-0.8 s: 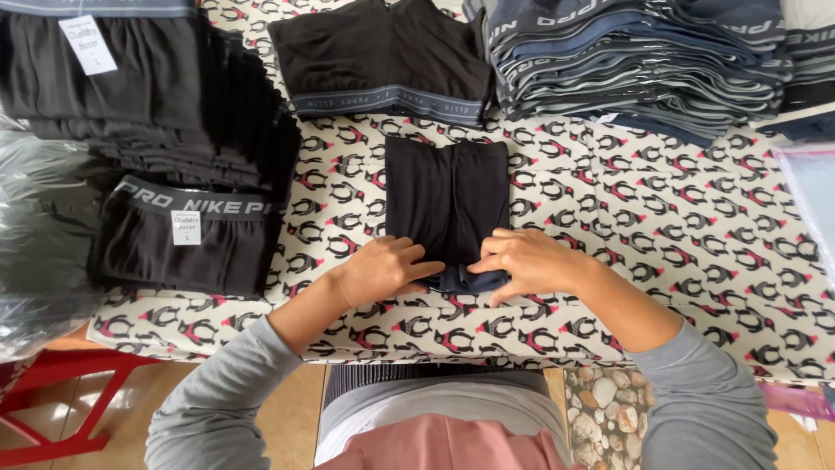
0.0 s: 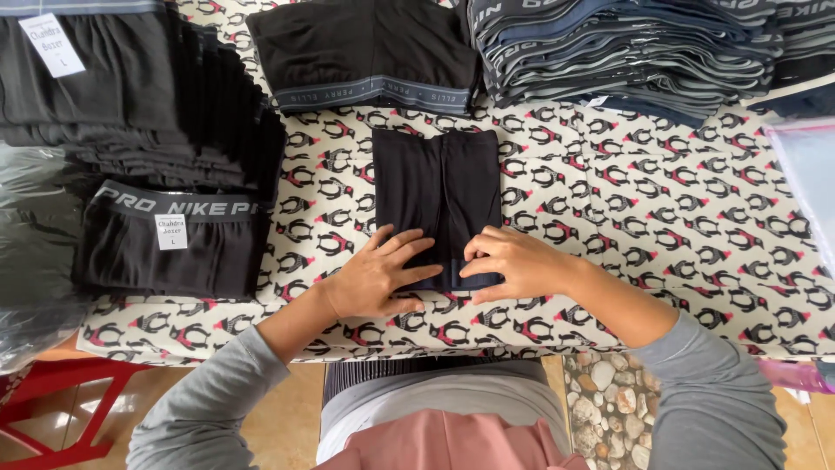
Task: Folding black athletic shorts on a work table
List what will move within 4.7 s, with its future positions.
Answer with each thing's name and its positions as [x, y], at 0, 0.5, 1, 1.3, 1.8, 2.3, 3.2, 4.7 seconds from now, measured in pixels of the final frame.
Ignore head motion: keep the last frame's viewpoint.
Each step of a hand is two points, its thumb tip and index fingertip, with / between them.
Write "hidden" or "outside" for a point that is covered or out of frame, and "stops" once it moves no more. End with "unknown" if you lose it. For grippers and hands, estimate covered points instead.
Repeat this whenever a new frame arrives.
left hand: [426, 307]/[438, 269] [453, 281]/[468, 260] [453, 284]/[470, 261] [454, 284]/[470, 262] [454, 286]/[470, 262] [454, 286]/[469, 262] [409, 299]/[414, 271] [398, 198]/[404, 196]
right hand: [471, 300]/[466, 274] [459, 206]/[455, 164] [419, 199]/[404, 170] [395, 184]/[379, 156] [384, 151]/[376, 127] [456, 210]/[447, 171] [464, 297]/[473, 274] [481, 206]/[473, 194]

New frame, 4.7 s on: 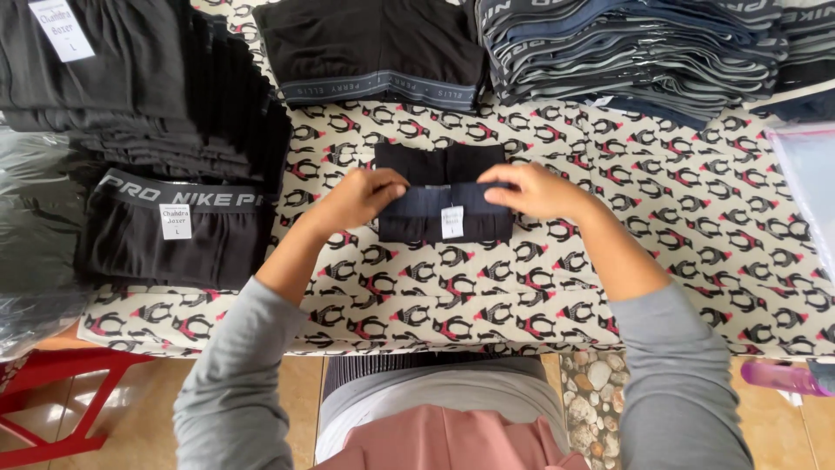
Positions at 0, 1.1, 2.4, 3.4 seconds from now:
black shorts with navy waistband: [442, 198] [440, 176] stops
left hand: [403, 190]/[409, 188] [385, 154]/[371, 130] [385, 153]/[376, 157] [442, 189]/[427, 147]
right hand: [486, 200]/[478, 187] [486, 158]/[496, 132] [485, 148]/[500, 149] [447, 176]/[455, 138]

